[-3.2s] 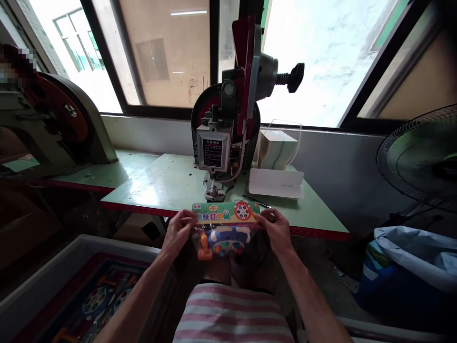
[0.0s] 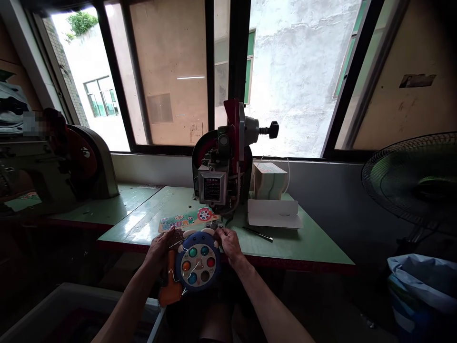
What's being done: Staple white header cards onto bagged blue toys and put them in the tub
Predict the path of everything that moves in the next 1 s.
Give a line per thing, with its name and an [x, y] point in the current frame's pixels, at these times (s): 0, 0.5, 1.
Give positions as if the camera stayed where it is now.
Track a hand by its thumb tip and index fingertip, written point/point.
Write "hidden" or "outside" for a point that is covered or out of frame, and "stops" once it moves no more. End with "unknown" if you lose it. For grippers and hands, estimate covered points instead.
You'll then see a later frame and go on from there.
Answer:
bagged blue toy with header card: [193, 255] outside outside
right hand: [215, 226]/[211, 234] [207, 287]/[207, 293] [221, 319]/[222, 326]

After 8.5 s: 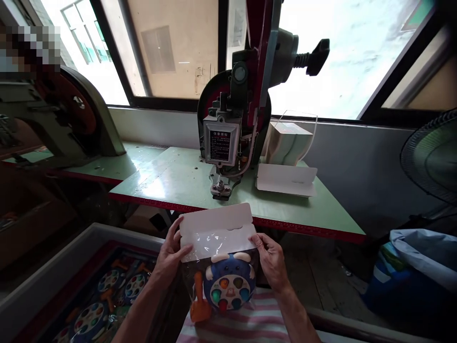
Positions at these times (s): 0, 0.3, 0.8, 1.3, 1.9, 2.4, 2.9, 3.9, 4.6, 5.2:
bagged blue toy: [225, 284] [226, 282] [225, 280] [226, 281] [226, 281] [227, 280] [227, 280] [237, 217] [221, 214] [219, 215]
white header card with printed front: [216, 232] [220, 225] [222, 223] [221, 224] [222, 237] [223, 234] [223, 234] [239, 181] [223, 177] [218, 178]
left hand: [193, 243]/[185, 219] [192, 242]/[192, 234] [189, 234]/[193, 232] [190, 235]/[194, 229] [190, 239]/[192, 237] [194, 242]/[198, 234] [196, 242]/[198, 236] [214, 177]/[211, 177] [200, 176]/[194, 176] [197, 177]/[195, 180]
right hand: [253, 236]/[249, 241] [256, 235]/[253, 234] [256, 232]/[256, 238] [256, 231]/[258, 232] [258, 238]/[256, 238] [256, 235]/[254, 231] [256, 234]/[255, 230] [264, 183]/[269, 184] [250, 178]/[253, 179] [244, 177]/[249, 178]

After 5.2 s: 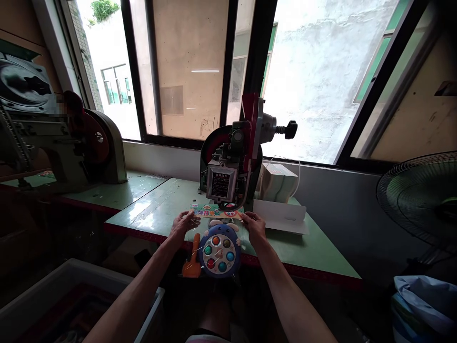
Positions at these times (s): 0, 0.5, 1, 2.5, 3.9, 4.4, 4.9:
bagged blue toy: [216, 252] [200, 252] [197, 251] hidden hidden hidden hidden
white header card with printed front: [217, 212] [202, 211] [197, 212] hidden hidden hidden hidden
left hand: [198, 210]/[195, 213] [191, 215]/[191, 219] [183, 217]/[183, 221] unknown
right hand: [241, 212]/[245, 213] [225, 226]/[221, 229] [219, 222]/[215, 228] [203, 306]/[204, 311] [286, 214]/[283, 203] [288, 214]/[282, 205] [293, 212]/[293, 216]

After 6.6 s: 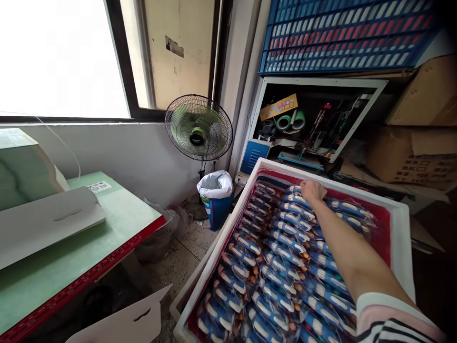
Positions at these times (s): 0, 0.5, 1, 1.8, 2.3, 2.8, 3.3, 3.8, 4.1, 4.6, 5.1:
white header card with printed front: hidden [114, 316] outside hidden hidden hidden hidden hidden hidden hidden hidden
bagged blue toy: [300, 193] [254, 202] outside hidden hidden hidden hidden hidden hidden hidden hidden
right hand: [303, 184]/[301, 185] [265, 177]/[255, 168] outside outside outside outside outside outside outside outside outside

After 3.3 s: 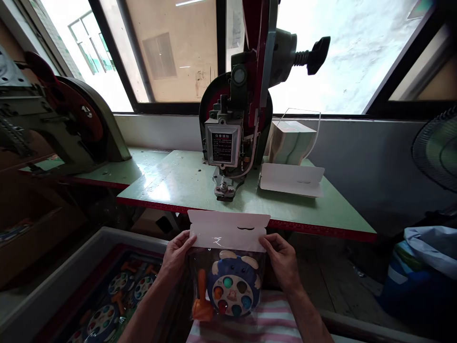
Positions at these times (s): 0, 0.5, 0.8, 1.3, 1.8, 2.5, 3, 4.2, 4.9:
white header card with printed front: [228, 231] [227, 228] [227, 229] [226, 238] [228, 238] [237, 210] [242, 182] [221, 178] [200, 181]
bagged blue toy: [230, 286] [231, 285] [230, 287] [231, 286] [232, 286] [236, 235] [239, 217] [220, 216] [202, 219]
left hand: [198, 236]/[199, 233] [197, 234]/[198, 231] [196, 237]/[197, 226] [194, 243]/[197, 242] [197, 246]/[201, 240] [210, 212]/[209, 212] [217, 178]/[213, 177] [199, 177]/[192, 179] [189, 186]/[190, 190]
right hand: [261, 239]/[262, 243] [262, 236]/[265, 240] [264, 236]/[266, 223] [265, 240]/[258, 238] [262, 240]/[258, 235] [271, 213]/[273, 211] [269, 184]/[273, 184] [248, 178]/[252, 179] [227, 192]/[225, 196]

